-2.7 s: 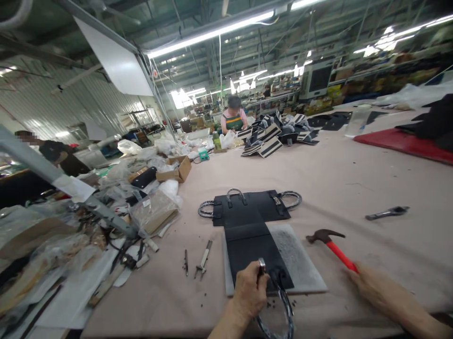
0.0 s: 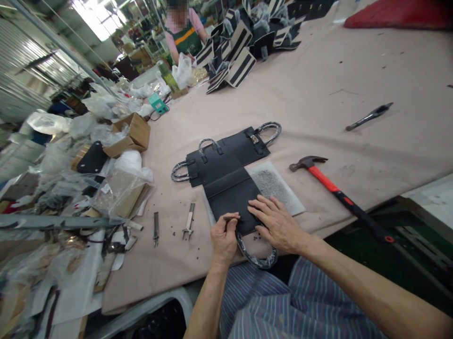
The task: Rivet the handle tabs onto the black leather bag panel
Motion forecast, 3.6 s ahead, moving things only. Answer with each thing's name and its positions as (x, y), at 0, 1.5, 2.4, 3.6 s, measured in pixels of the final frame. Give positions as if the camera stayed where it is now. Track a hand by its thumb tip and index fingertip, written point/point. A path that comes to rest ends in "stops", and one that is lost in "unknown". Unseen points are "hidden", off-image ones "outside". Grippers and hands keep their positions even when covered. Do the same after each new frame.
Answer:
red and black claw hammer: (333, 189) (327, 187) (306, 230) (324, 191)
thin steel rod punch: (232, 219) (238, 218) (243, 219) (242, 220)
left hand: (233, 219)/(238, 218) (240, 219)/(243, 217) (243, 221)/(247, 219) (245, 224)/(250, 223)
right hand: (259, 225)/(247, 210) (325, 191)/(333, 192) (292, 237)/(302, 244) (260, 214)/(250, 202)

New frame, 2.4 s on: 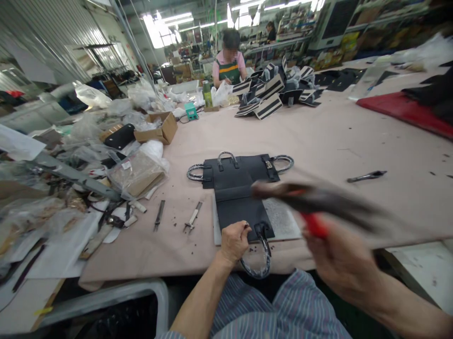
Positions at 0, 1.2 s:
right hand: (299, 239)/(304, 249) (263, 227)/(257, 214)

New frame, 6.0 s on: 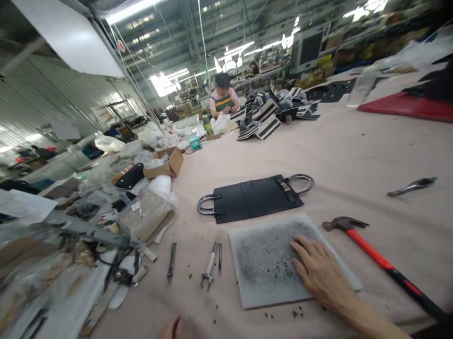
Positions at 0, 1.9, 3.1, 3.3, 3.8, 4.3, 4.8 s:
silver adjustable two-prong punch: (210, 265) (210, 265) (210, 265) (210, 265) (214, 257) (216, 259) (237, 277)
left hand: (188, 305)/(190, 292) (268, 303)/(283, 309) (295, 331)/(306, 323) (249, 300)/(257, 290) (216, 273)/(212, 271) (228, 265)/(225, 261) (251, 280)/(248, 271)
right hand: (296, 259)/(291, 246) (330, 253)/(316, 245) (302, 270)/(297, 262) stops

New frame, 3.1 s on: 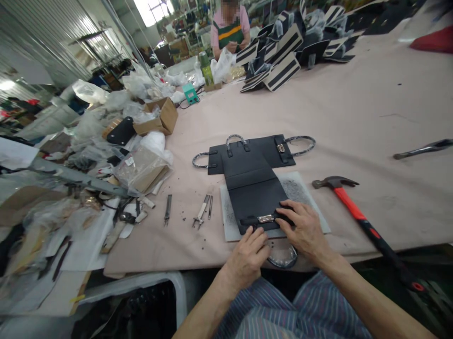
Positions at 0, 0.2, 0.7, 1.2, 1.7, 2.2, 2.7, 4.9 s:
silver adjustable two-prong punch: (202, 211) (202, 211) (205, 207) (205, 207) (222, 220) (224, 216) (226, 216) (245, 219)
left hand: (263, 255)/(273, 251) (229, 236)/(237, 230) (206, 217)/(202, 216) (214, 211)/(212, 209) (233, 223)/(232, 216) (237, 217)/(237, 215) (239, 217)/(239, 214) (245, 223)/(249, 216)
right hand: (280, 217)/(277, 211) (279, 218)/(278, 212) (279, 219)/(278, 211) (280, 218)/(278, 210) (280, 218)/(278, 210) (280, 218)/(277, 209) (281, 218)/(278, 209) (347, 234)/(359, 250)

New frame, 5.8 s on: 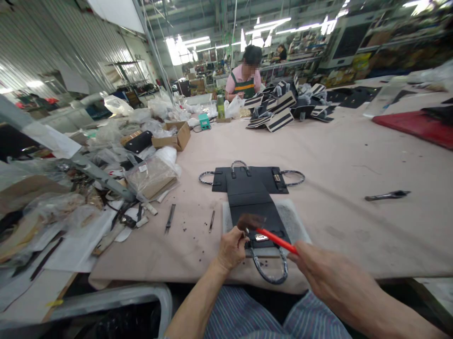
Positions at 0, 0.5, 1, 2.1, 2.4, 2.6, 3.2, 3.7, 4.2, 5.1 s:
red and black claw hammer: (294, 250) (301, 255) hidden (347, 243) stops
silver adjustable two-prong punch: (246, 234) (242, 231) (243, 229) (245, 221) (245, 220) (245, 223) (259, 225) (263, 227) (264, 225) (262, 219)
right hand: (304, 252)/(310, 260) (296, 256)/(307, 266) unknown

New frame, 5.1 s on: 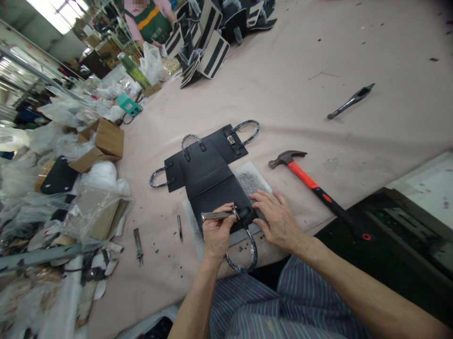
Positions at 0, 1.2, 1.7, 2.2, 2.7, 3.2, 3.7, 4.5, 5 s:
red and black claw hammer: (315, 187) (315, 187) (315, 187) (315, 187) (310, 190) (369, 182) (337, 190) (312, 196) (305, 197)
silver adjustable two-prong punch: (218, 215) (219, 209) (228, 215) (231, 213) (237, 212) (237, 204) (239, 205) (241, 209) (213, 206)
left hand: (233, 215)/(233, 210) (235, 213)/(235, 208) (239, 214)/(239, 210) (240, 214)/(241, 210) (241, 215)/(244, 207) (242, 215)/(245, 212) (242, 216)/(246, 213) (244, 218)/(247, 216) (221, 204)/(226, 206)
right hand: (258, 217)/(252, 210) (257, 217)/(253, 210) (258, 218)/(252, 210) (259, 219)/(253, 211) (312, 202)/(315, 197) (329, 212)/(334, 217) unknown

